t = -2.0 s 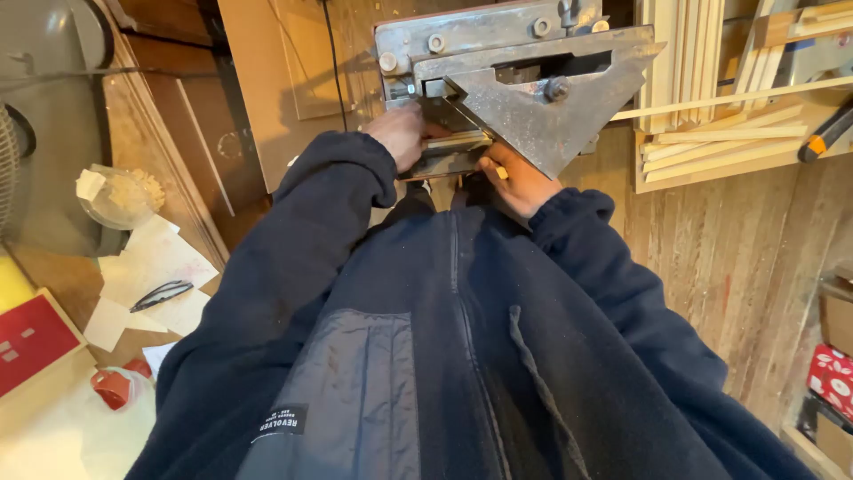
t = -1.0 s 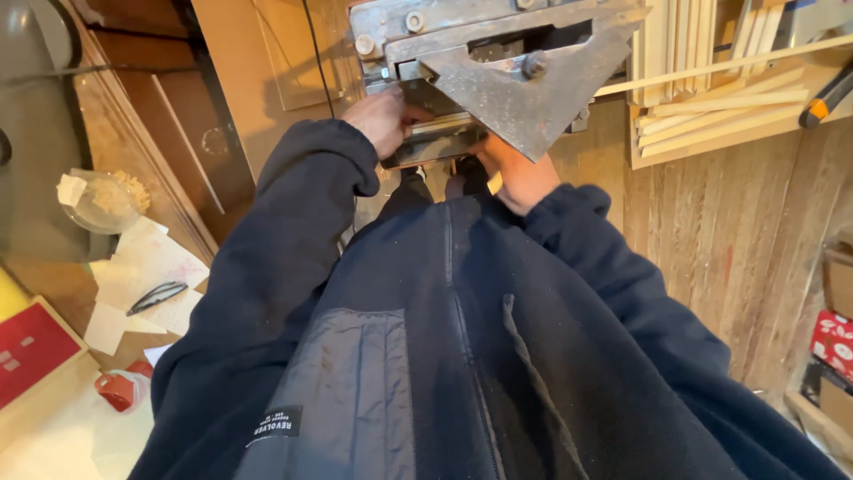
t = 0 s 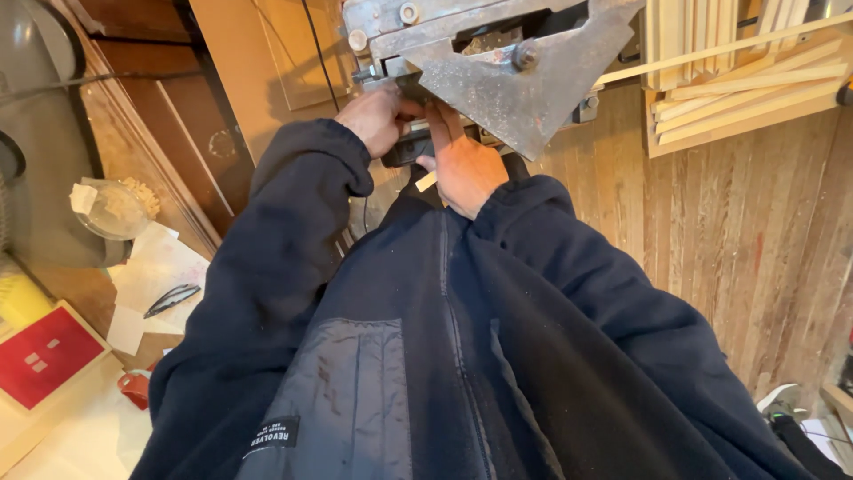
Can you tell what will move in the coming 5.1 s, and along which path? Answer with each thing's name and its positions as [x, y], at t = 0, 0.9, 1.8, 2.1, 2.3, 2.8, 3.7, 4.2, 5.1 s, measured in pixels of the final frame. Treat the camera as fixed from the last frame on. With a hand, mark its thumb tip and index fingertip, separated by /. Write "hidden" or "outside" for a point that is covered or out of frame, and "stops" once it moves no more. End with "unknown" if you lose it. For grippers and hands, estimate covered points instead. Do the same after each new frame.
long thin wooden moulding strip: [646, 68] [603, 107] [553, 129] [567, 124] [576, 113] [633, 75] [652, 64] [650, 63] [610, 83]
left hand: [403, 123]/[419, 113] [383, 152]/[386, 129] [371, 154]/[373, 146] [374, 148]/[375, 143] [373, 142]/[375, 135] [376, 140]/[393, 128] [374, 149]/[394, 131] [366, 147]/[387, 132] [372, 152]/[395, 132]
right hand: [421, 164]/[433, 108] [427, 163]/[429, 123] [438, 170]/[427, 129] [431, 165]/[427, 130] [430, 163]/[434, 126] [429, 159]/[434, 120] [426, 156]/[424, 122] [427, 155]/[426, 126] [424, 153]/[433, 116]

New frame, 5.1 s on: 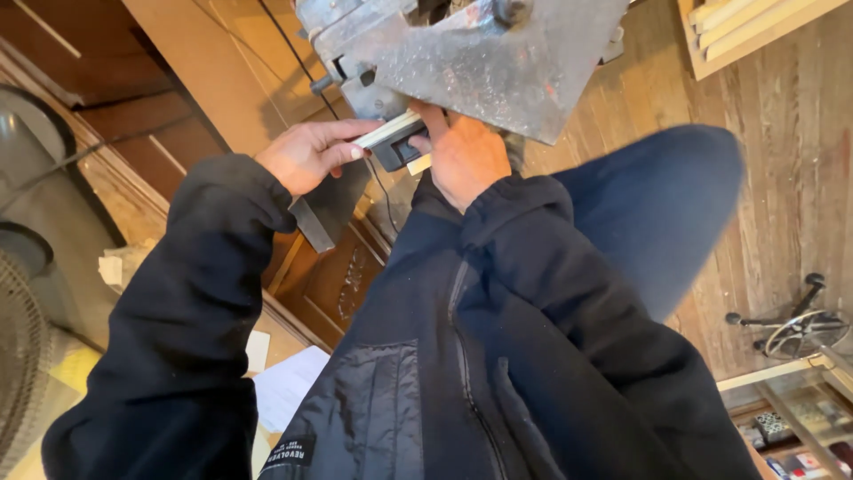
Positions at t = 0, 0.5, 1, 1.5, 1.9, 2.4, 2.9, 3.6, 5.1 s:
long thin wooden moulding strip: [620, 9] [595, 31] [605, 24] [629, 11] [643, 4] [645, 3] outside hidden outside
short mitred wooden moulding piece: [371, 139] [371, 141] [365, 145] [362, 144] [362, 146] [361, 146] [361, 146] [366, 128] [329, 257]
left hand: [358, 155]/[379, 126] [359, 152]/[379, 126] [349, 158]/[370, 135] [345, 157]/[366, 136] [348, 158]/[366, 135] [346, 158]/[365, 135] [350, 160]/[367, 135] [344, 142]/[363, 119] [313, 284]/[341, 259]
right hand: [414, 143]/[416, 100] [417, 148]/[420, 109] [419, 147]/[423, 110] [421, 148]/[424, 108] [420, 148]/[421, 109] [419, 149]/[420, 111] [418, 149]/[420, 110] [422, 138]/[423, 106] [432, 141]/[428, 122]

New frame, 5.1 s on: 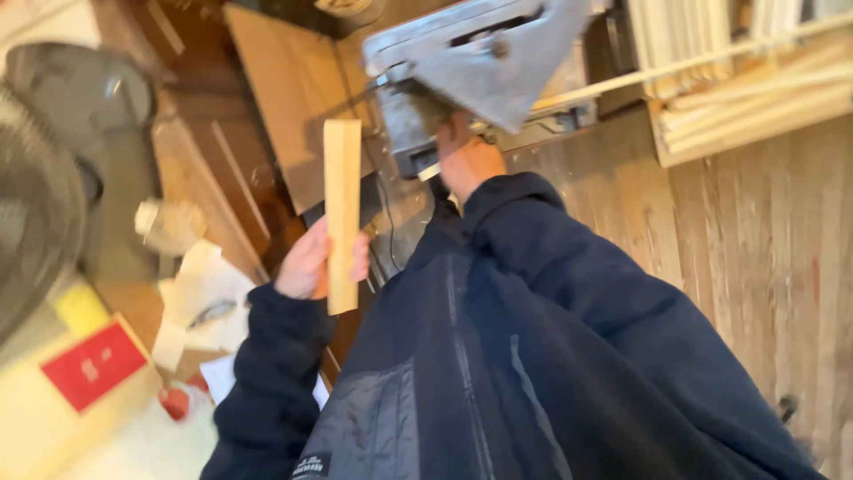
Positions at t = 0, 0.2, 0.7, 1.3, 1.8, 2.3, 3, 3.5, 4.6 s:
long thin wooden moulding strip: [706, 57] [685, 81] [663, 114] stops
short mitred wooden moulding piece: [343, 216] [345, 222] [356, 209] [426, 289] [513, 271] [568, 261] [731, 182] [654, 212] [591, 249]
small pale wooden stick: [429, 172] [435, 179] [440, 224] [508, 265] [565, 245] [580, 254] [610, 248] [738, 174] [764, 87]
left hand: [324, 233]/[351, 222] [337, 239]/[356, 221] [353, 260]/[313, 218] [429, 300]/[410, 260] [508, 291]/[499, 248] [540, 289]/[540, 251] [662, 243]/[696, 210] [639, 233]/[658, 207] [580, 258]/[583, 245]
right hand: [447, 151]/[446, 137] [453, 154]/[451, 140] [435, 198]/[441, 190] [484, 259]/[478, 266] [541, 245]/[538, 247] [563, 255]/[549, 251] [592, 241]/[581, 239] [725, 160]/[717, 168] [755, 97]/[745, 93]

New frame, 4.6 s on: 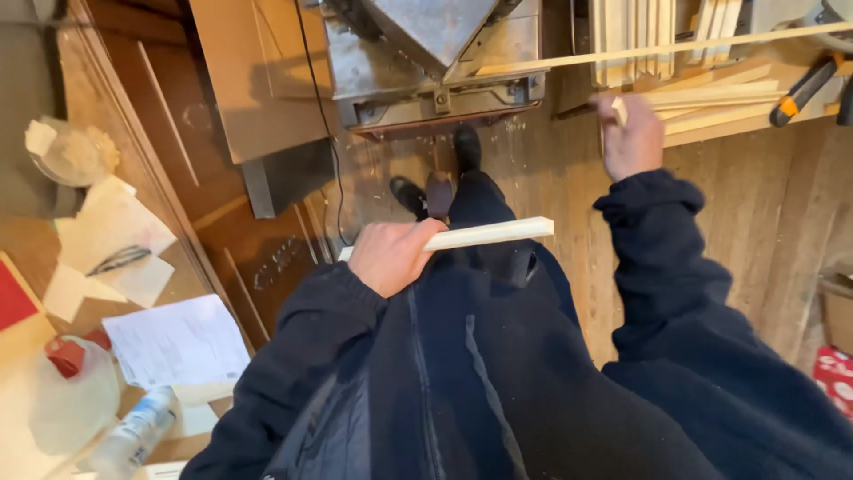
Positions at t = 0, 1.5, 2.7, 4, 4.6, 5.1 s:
long thin wooden moulding strip: [700, 44] [688, 83] [791, 232] outside outside [666, 222]
short mitred wooden moulding piece: [446, 240] [488, 205] [429, 225] [478, 178] [520, 146] [438, 195]
small pale wooden stick: [620, 111] [610, 111] [526, 230] [705, 73] [650, 123] [537, 210]
left hand: [436, 247]/[439, 235] [482, 211]/[485, 189] [449, 240]/[440, 222] [497, 185]/[483, 178] [511, 163]/[521, 116] [451, 206]/[450, 174]
right hand: [613, 119]/[605, 114] [619, 107]/[607, 92] [546, 225]/[551, 223] [735, 60]/[712, 41] [678, 105]/[652, 80] [549, 211]/[556, 189]

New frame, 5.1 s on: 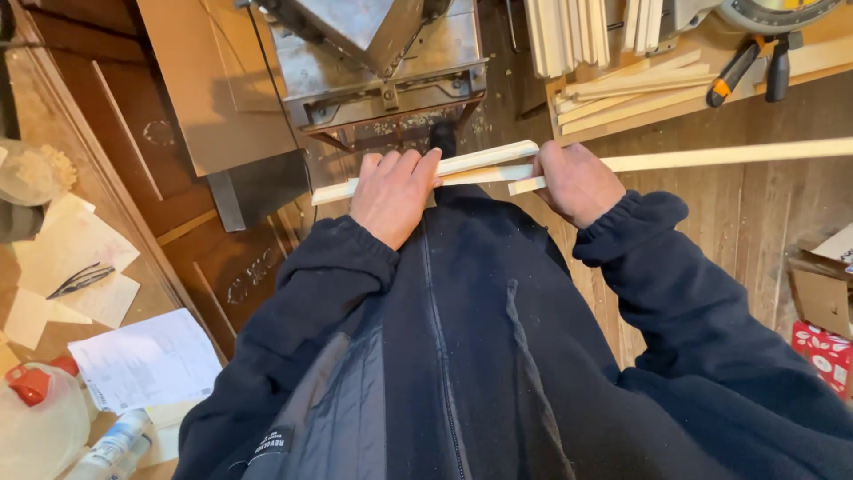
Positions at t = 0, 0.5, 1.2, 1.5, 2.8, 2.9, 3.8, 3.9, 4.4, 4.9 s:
long thin wooden moulding strip: [653, 161] [608, 193] [559, 200] [523, 161] [415, 78] [410, 80] [373, 94] [371, 94] [364, 96] [372, 96]
short mitred wooden moulding piece: [426, 172] [378, 229] [349, 245] [304, 194] [272, 110] [281, 110] [282, 109] [281, 109] [283, 110] [289, 109]
small pale wooden stick: [526, 185] [513, 217] [496, 221] [529, 168] [335, 135] [337, 123] [342, 108] [347, 105] [358, 104] [361, 103]
left hand: [440, 182]/[437, 150] [392, 239]/[382, 227] [350, 252]/[354, 237] [303, 202]/[311, 187] [277, 113]/[289, 105] [281, 112]/[291, 103] [243, 130]/[218, 120] [235, 130]/[214, 120] [228, 134]/[217, 124] [237, 132]/[227, 121]
right hand: [538, 186]/[544, 163] [526, 217]/[526, 202] [500, 219]/[496, 202] [539, 169]/[521, 152] [353, 132]/[323, 89] [349, 117]/[331, 85] [356, 116]/[327, 90] [362, 112]/[334, 88] [371, 110]/[345, 88] [374, 108]/[348, 89]

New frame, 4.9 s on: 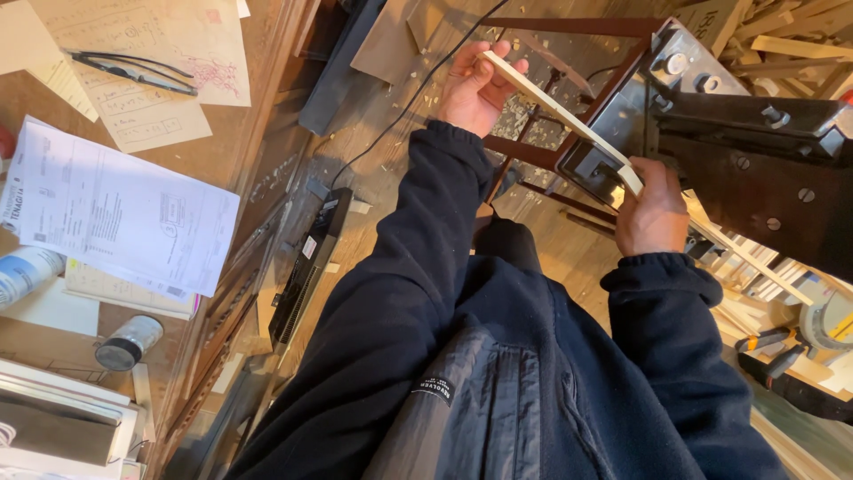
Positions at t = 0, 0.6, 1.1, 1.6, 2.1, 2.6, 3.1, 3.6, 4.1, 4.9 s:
long thin wooden moulding strip: [673, 205] [681, 209] [694, 202] [693, 198] [715, 206] [785, 255] [809, 260] [808, 261] [822, 262] [820, 261]
short mitred wooden moulding piece: [562, 113] [570, 113] [577, 105] [598, 105] [611, 108] [614, 124] [614, 118] [597, 114] stops
small pale wooden stick: [630, 180] [634, 181] [630, 174] [634, 185] [636, 171] [664, 118] [640, 144] [641, 148] stops
left hand: [481, 68]/[482, 48] [485, 64]/[488, 48] [547, 170]/[552, 165] [635, 193]/[654, 176] [635, 179]/[637, 163] [637, 122]/[652, 107] [633, 122]/[638, 125] [637, 139]/[633, 138] [646, 137]/[644, 127] [634, 149]/[624, 139]
right hand: [635, 194]/[636, 161] [633, 190]/[643, 160] [643, 193]/[654, 157] [626, 191]/[661, 155] [623, 193]/[667, 159] [636, 189]/[665, 164] [644, 189]/[673, 161] [639, 189]/[664, 161] [642, 186]/[669, 160] [650, 203]/[685, 175]

